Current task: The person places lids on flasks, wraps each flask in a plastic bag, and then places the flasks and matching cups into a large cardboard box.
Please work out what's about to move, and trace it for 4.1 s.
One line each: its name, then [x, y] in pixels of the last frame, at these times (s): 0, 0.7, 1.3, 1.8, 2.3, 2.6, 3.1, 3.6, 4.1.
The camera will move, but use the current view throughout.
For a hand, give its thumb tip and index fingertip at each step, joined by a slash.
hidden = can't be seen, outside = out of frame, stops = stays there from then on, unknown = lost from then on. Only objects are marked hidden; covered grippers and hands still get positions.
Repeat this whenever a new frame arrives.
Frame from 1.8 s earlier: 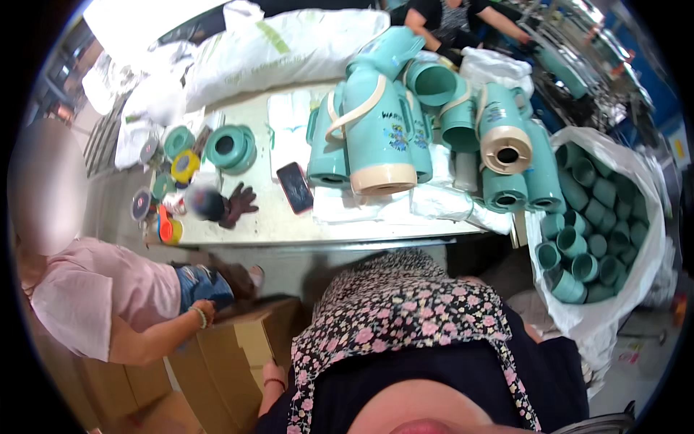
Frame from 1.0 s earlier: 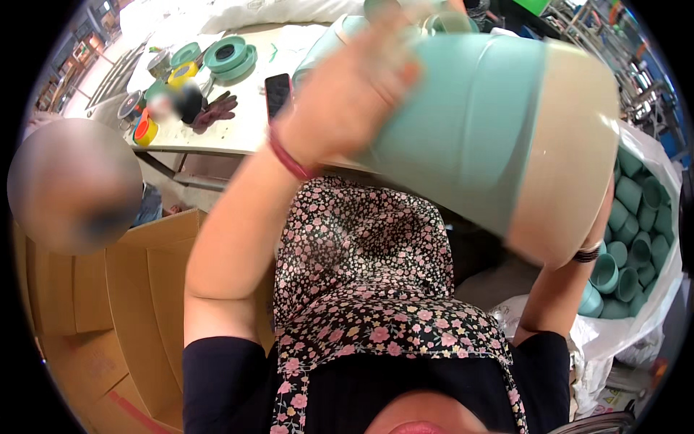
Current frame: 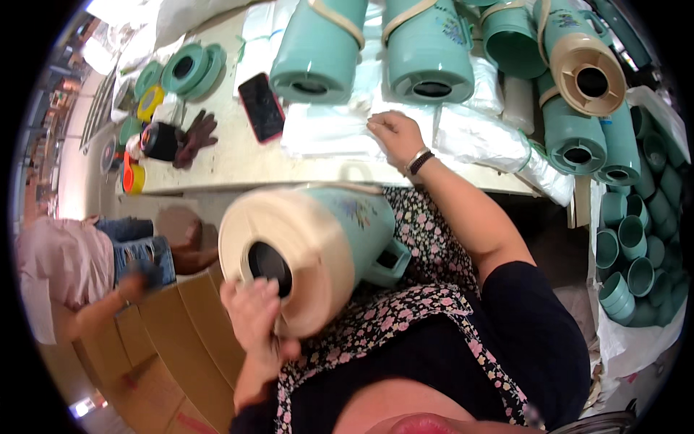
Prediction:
green flask with beige base: [325, 250] [395, 181] [395, 181] [395, 181] [395, 181] [395, 181] [330, 201] [222, 245] hidden
clear plastic bag: hidden hidden [397, 110] [379, 38] [389, 73] [400, 143] [309, 187] [218, 255] hidden
crumpled white wad: [361, 104] [358, 83] [221, 126] [221, 126] [221, 126] hidden hidden hidden hidden
left hand: [295, 334]/[273, 293] [312, 122]/[311, 94] [209, 96]/[212, 91] [334, 53]/[330, 63] [317, 119]/[318, 112] [388, 252]/[393, 249] [303, 291]/[293, 257] [237, 335]/[247, 334] [267, 292]/[264, 285]
right hand: [371, 131]/[374, 127] [360, 111]/[355, 104] [427, 98]/[415, 101] [429, 20]/[409, 30] [460, 111]/[459, 107] [445, 162]/[444, 156] [421, 200]/[409, 195] [388, 302]/[363, 290] [438, 232]/[437, 226]

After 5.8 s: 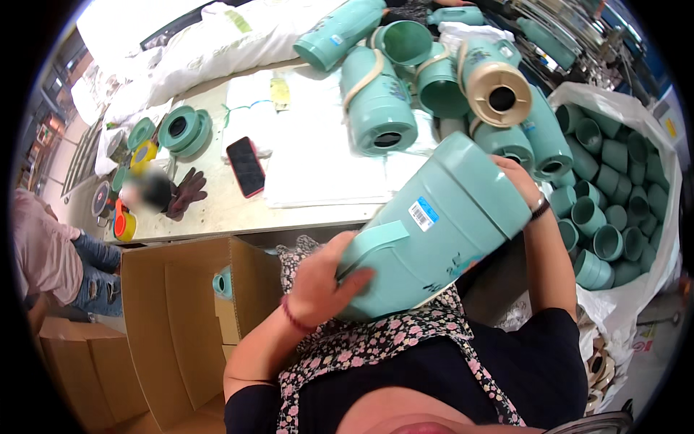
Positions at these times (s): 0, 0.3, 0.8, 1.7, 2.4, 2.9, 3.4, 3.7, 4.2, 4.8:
green flask with bear print: [428, 233] [378, 257] [390, 205] [358, 219] stops
green flask with blue print: [376, 100] [376, 100] [376, 100] [376, 100] [376, 100] [376, 100] [389, 95] [355, 105] [346, 132] [323, 103]
green flask base cap: [488, 182] [373, 191] [384, 172] [350, 182] [358, 172] [271, 138] [229, 102] stops
green flask base cap: [386, 137] [386, 137] [386, 137] [386, 137] [386, 137] [386, 137] [439, 94] [387, 68] [410, 121] [403, 92]
left hand: [359, 267]/[346, 237] [335, 287]/[339, 283] [306, 148]/[337, 147] [272, 168]/[301, 159] [276, 164]/[293, 153] [238, 127]/[251, 129] [304, 119]/[279, 76] [377, 91]/[352, 41] [280, 175]/[261, 148] [194, 118]/[194, 111]
right hand: [486, 159]/[472, 159] [366, 209]/[383, 199] [435, 204]/[417, 175] [381, 215]/[382, 145] [411, 179]/[415, 128] [391, 119]/[397, 74] [454, 64]/[453, 61] [411, 66]/[404, 79] [414, 100]/[407, 113] [397, 80]/[391, 90]

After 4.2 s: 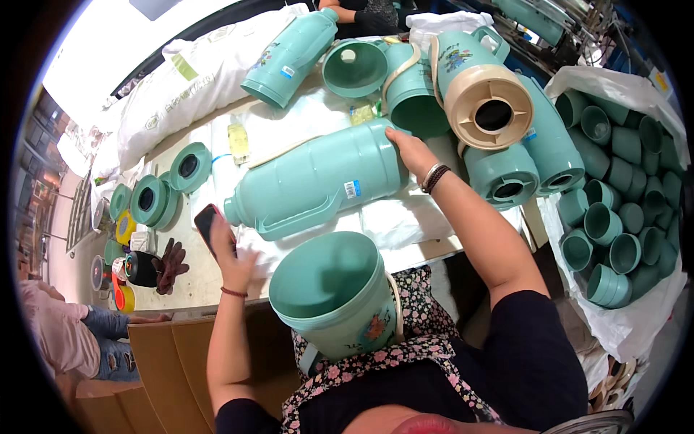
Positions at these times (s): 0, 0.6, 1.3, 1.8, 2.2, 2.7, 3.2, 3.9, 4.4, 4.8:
green flask with bear print: [336, 302] [336, 302] [336, 302] [336, 302] [336, 302] [336, 302] [336, 302] [336, 302] [342, 301] [303, 319]
green flask with blue print: [320, 179] [277, 164] [250, 155] [239, 165] [228, 156] [265, 76] [281, 80] [282, 190] stops
green flask base cap: [390, 155] [360, 129] [369, 111] [359, 126] [365, 86] [400, 153] [376, 117] [274, 158] [181, 142] [181, 142]
left hand: [256, 243]/[229, 220] [151, 207]/[151, 195] [124, 219]/[123, 203] [109, 236]/[106, 214] [122, 215]/[129, 206] [158, 67]/[156, 58] [196, 152]/[211, 141] [215, 185]/[219, 176] [292, 298]/[302, 281] [180, 298]/[172, 278]
right hand: [392, 129]/[387, 142] [361, 117]/[359, 127] [383, 76]/[366, 91] [375, 79]/[348, 97] [356, 140]/[382, 106] [458, 148]/[442, 118] [406, 103]/[399, 98] [314, 143]/[303, 148] [379, 247]/[366, 227] [515, 239]/[513, 234]

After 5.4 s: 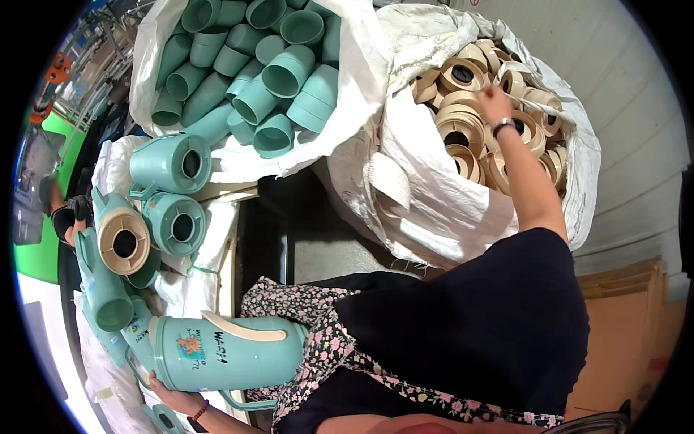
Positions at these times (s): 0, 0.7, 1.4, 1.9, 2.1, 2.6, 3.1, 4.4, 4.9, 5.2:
green flask with bear print: [226, 352] [239, 357] [223, 376] [227, 387] [237, 400] [244, 413] [227, 410] [247, 409] outside outside
beige flask base cap: hidden [175, 116] [169, 369] [183, 384] [194, 404] [222, 419] [202, 406] [179, 360] hidden hidden
clear plastic bag: hidden hidden hidden hidden hidden [210, 360] [155, 384] [238, 381] outside outside
left hand: [153, 381]/[153, 369] [171, 361]/[148, 340] [167, 397]/[163, 374] [208, 387]/[181, 394] [204, 433]/[200, 425] outside [154, 389]/[156, 383] [342, 400]/[333, 396] outside outside
right hand: [475, 93]/[484, 89] [179, 54]/[165, 57] [149, 335]/[154, 339] [203, 384]/[168, 365] [170, 360]/[159, 343] [196, 352]/[200, 350] [141, 358]/[142, 354] [293, 404]/[271, 399] [328, 413]/[323, 416] [301, 395]/[292, 407]

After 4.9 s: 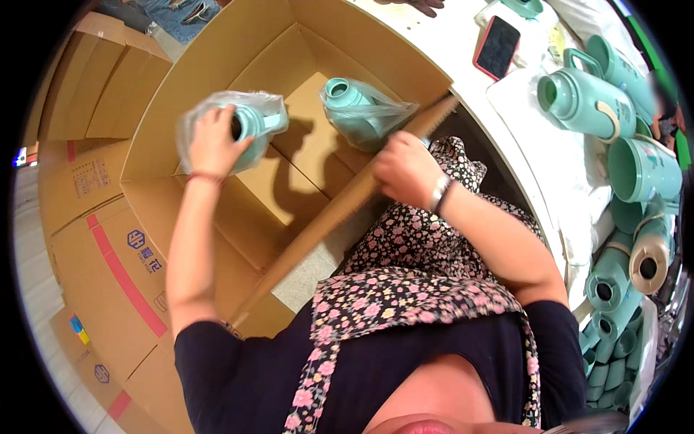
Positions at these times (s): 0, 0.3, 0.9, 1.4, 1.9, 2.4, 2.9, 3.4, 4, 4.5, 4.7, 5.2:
green flask with bear print: [244, 130] [323, 84] [354, 90] [350, 84] [346, 78] [342, 73] stops
green flask with blue print: [586, 103] [586, 103] [588, 104] [496, 169] [532, 212] [539, 243] [566, 291] [568, 264] [569, 275] [506, 174] [502, 176] [555, 197]
beige flask base cap: hidden hidden hidden hidden hidden hidden [648, 297] [632, 236] [628, 242] [507, 67] [504, 98] [604, 163]
clear plastic bag: [233, 128] [315, 82] [351, 89] hidden hidden hidden hidden hidden hidden hidden hidden hidden
left hand: [244, 137]/[230, 107] [321, 91]/[311, 70] [357, 77]/[352, 62] [527, 38]/[538, 57] [614, 134]/[616, 132] [608, 146]/[602, 149] [638, 266]/[654, 210] [634, 159]/[628, 163] [598, 237]/[624, 187] [459, 8]/[480, 27] [479, 13]/[488, 52] [639, 143]/[634, 134]
right hand: [386, 189]/[388, 178] [450, 218]/[450, 193] [557, 91]/[540, 89] [510, 287]/[520, 276] [442, 428]/[440, 430] outside [632, 330]/[639, 312] [646, 261]/[636, 243] [600, 271]/[636, 250] [554, 209]/[556, 179] [547, 119]/[548, 118] [649, 157]/[645, 151]

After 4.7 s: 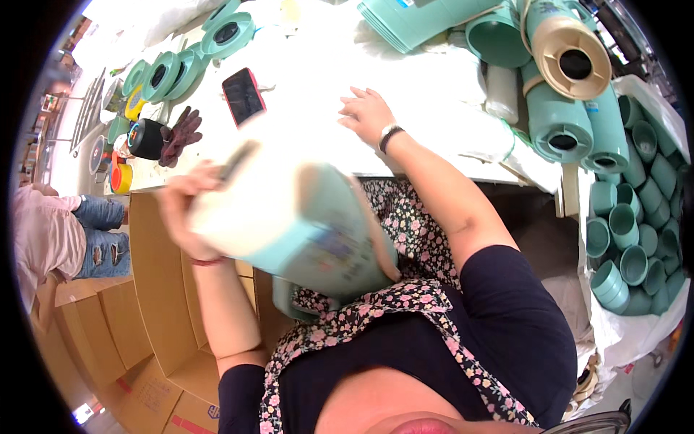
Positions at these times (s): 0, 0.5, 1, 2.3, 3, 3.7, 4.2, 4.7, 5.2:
green flask with blue print: [309, 233] [359, 196] [359, 196] [386, 207] [186, 303] [199, 262] [281, 260] [267, 230] hidden
beige flask base cap: [247, 190] [341, 119] [341, 119] [430, 101] hidden hidden hidden hidden hidden
clear plastic bag: hidden [359, 28] [321, 29] [357, 193] [189, 308] [194, 262] [259, 268] [259, 242] [247, 201]
left hand: [165, 192]/[199, 194] [354, 27]/[354, 24] [309, 43]/[304, 18] [330, 312]/[336, 295] [164, 315]/[149, 319] [187, 273]/[176, 279] [287, 274]/[268, 266] [282, 227]/[270, 218] [283, 215]/[280, 214]
right hand: [343, 100]/[348, 95] [398, 6]/[394, 8] [369, 21]/[364, 26] [423, 292]/[421, 263] [214, 255]/[216, 247] [518, 197]/[521, 210] [482, 204]/[486, 212] [493, 195]/[497, 198] [594, 55]/[603, 51]

